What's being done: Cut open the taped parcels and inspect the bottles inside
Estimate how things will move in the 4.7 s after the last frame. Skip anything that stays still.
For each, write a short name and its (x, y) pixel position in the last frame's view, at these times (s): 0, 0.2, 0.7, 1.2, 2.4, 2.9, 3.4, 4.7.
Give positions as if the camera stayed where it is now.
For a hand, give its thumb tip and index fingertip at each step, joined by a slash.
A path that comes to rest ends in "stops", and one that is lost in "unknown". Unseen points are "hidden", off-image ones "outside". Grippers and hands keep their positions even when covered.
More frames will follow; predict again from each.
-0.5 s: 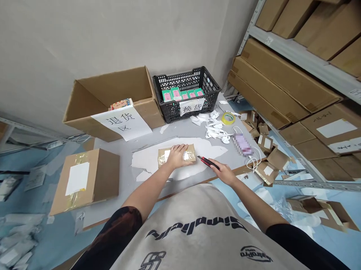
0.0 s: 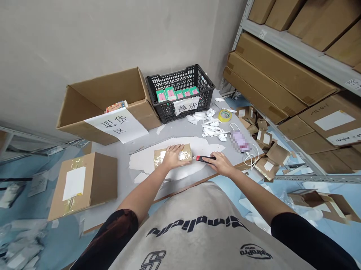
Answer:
small taped cardboard parcel: (173, 156) (173, 157) (172, 156) (172, 156) (173, 159) (172, 162) (172, 164) (163, 177)
red and black utility knife: (205, 158) (205, 158) (204, 156) (202, 149) (193, 150) hidden hidden (168, 148)
left hand: (189, 163)/(185, 145) (189, 163)/(185, 145) (189, 163)/(185, 145) (189, 164)/(185, 145) (162, 171)/(158, 170) (164, 182)/(162, 177) (165, 174)/(163, 173) (164, 157)/(166, 157)
right hand: (209, 164)/(203, 159) (210, 162)/(203, 159) (208, 160)/(201, 157) (207, 150)/(200, 147) (188, 157)/(194, 153) unknown

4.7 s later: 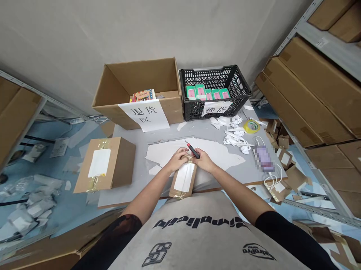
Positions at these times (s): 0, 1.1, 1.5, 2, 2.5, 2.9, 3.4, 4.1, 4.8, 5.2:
small taped cardboard parcel: (184, 178) (201, 157) (202, 158) (203, 157) (203, 158) (203, 158) (203, 158) (202, 158) (203, 157) (201, 154)
red and black utility knife: (193, 151) (198, 148) (197, 147) (201, 149) (206, 155) (211, 159) (220, 167) (227, 169) (227, 170) (231, 169)
left hand: (186, 159)/(189, 159) (188, 149)/(186, 148) (187, 147)/(186, 147) (186, 146)/(186, 147) (187, 147)/(189, 147) (195, 154)/(199, 153) (193, 155)/(199, 153) (211, 166)/(212, 166) (214, 165)/(211, 168) (212, 160)/(209, 164)
right hand: (192, 159)/(191, 155) (201, 152)/(198, 146) (200, 151)/(197, 144) (204, 151)/(203, 148) (211, 157)/(211, 155) (215, 162)/(215, 159) (227, 170)/(226, 169) (231, 172)/(228, 172) (232, 173)/(228, 173) (230, 170)/(228, 172)

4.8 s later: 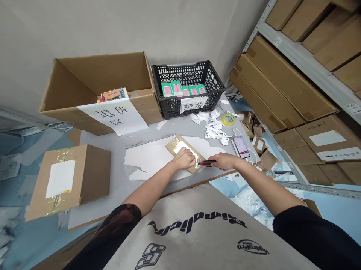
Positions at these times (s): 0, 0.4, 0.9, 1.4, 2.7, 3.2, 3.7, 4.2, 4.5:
small taped cardboard parcel: (184, 154) (182, 151) (177, 152) stops
red and black utility knife: (208, 163) (211, 161) (208, 160) (209, 162) (205, 159) (205, 155) (225, 137) (206, 154) (204, 152)
left hand: (196, 160)/(192, 163) (193, 156)/(191, 160) (193, 158)/(189, 154) (193, 166)/(191, 155) (191, 166)/(191, 155) (193, 160)/(190, 152) stops
right hand: (212, 165)/(209, 166) (210, 163)/(208, 165) (205, 161)/(203, 160) (213, 166)/(207, 161) (211, 163)/(203, 158) (208, 160)/(204, 153) (225, 142)/(225, 134) (211, 157)/(205, 153) (209, 154)/(202, 151)

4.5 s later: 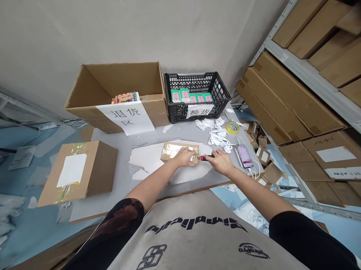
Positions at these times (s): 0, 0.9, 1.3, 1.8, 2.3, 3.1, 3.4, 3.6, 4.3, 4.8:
red and black utility knife: (206, 157) (207, 156) (207, 158) (208, 163) (208, 164) (207, 166) (208, 165) (207, 165) stops
right hand: (211, 160)/(205, 156) (211, 158)/(207, 153) (210, 161)/(206, 156) (206, 160)/(203, 160) (205, 160)/(203, 162) (203, 161)/(201, 164) (202, 160)/(202, 163) (201, 161)/(201, 164) (203, 159)/(201, 162) (202, 163)/(200, 163)

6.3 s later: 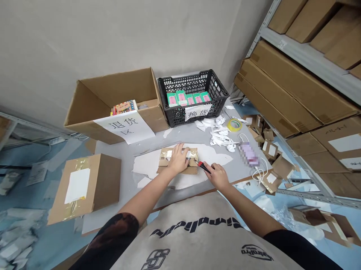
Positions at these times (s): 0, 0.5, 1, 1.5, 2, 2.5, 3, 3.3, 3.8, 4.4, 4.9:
red and black utility knife: (204, 167) (208, 169) (207, 169) (203, 172) (202, 171) (199, 162) (200, 163) (194, 165) (178, 170) stops
left hand: (186, 161)/(189, 151) (190, 158)/(193, 152) (189, 158)/(193, 151) (189, 158)/(192, 152) (190, 152)/(191, 149) (172, 156)/(176, 153) (167, 166)/(169, 159) (170, 176)/(166, 161) (166, 162)/(156, 153) (172, 179)/(163, 167) (171, 175)/(164, 164)
right hand: (206, 171)/(204, 163) (207, 162)/(206, 157) (204, 161)/(203, 156) (203, 163)/(201, 158) (204, 160)/(203, 155) (208, 164)/(207, 153) (208, 168)/(208, 159) (205, 164)/(205, 154) (193, 158)/(195, 149) (193, 161)/(195, 159) (195, 166)/(197, 157)

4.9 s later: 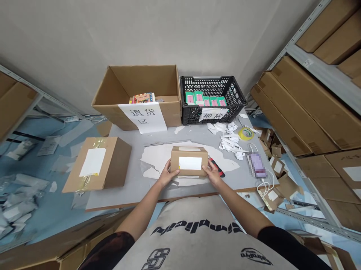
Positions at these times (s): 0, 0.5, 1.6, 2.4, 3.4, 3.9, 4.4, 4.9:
red and black utility knife: (217, 168) (217, 168) hidden (215, 165) (202, 159) (199, 161) (199, 162) (198, 164)
left hand: (179, 170)/(173, 158) (180, 170)/(176, 158) (181, 167)/(174, 152) (191, 158)/(183, 148) (194, 166)/(190, 156) (190, 157)/(191, 154) (189, 152)/(189, 146) (190, 153)/(194, 151)
right hand: (204, 166)/(206, 157) (199, 171)/(205, 156) (205, 168)/(207, 157) (218, 170)/(222, 169) (204, 164)/(203, 162) (203, 167)/(200, 157) (202, 169)/(199, 159) (202, 172)/(200, 162)

